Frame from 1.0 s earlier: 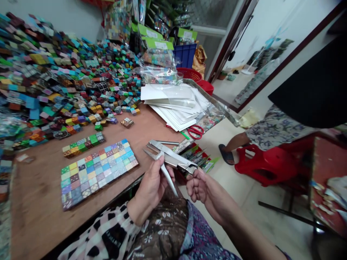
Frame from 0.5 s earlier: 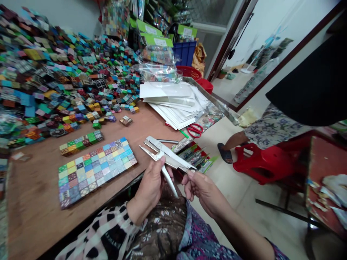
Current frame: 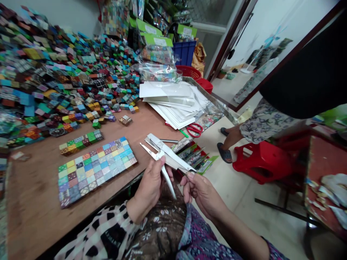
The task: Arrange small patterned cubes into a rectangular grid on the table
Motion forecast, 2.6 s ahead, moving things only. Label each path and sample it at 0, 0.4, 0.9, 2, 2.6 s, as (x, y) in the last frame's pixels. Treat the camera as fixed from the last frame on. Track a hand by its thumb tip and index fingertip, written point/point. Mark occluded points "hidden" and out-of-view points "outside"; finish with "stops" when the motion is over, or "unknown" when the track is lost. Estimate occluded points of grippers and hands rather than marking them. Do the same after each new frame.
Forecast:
white and metal plier stapler: (167, 155) (167, 155) (171, 155) (177, 153) (178, 152)
left hand: (167, 156)/(166, 162) (168, 157)/(167, 163) (172, 159)/(171, 164) (182, 163)/(178, 165) (184, 162)/(180, 162)
right hand: (188, 171)/(182, 185) (187, 171)/(182, 181) (190, 175)/(184, 185) (203, 167)/(190, 176) (204, 167)/(195, 175)

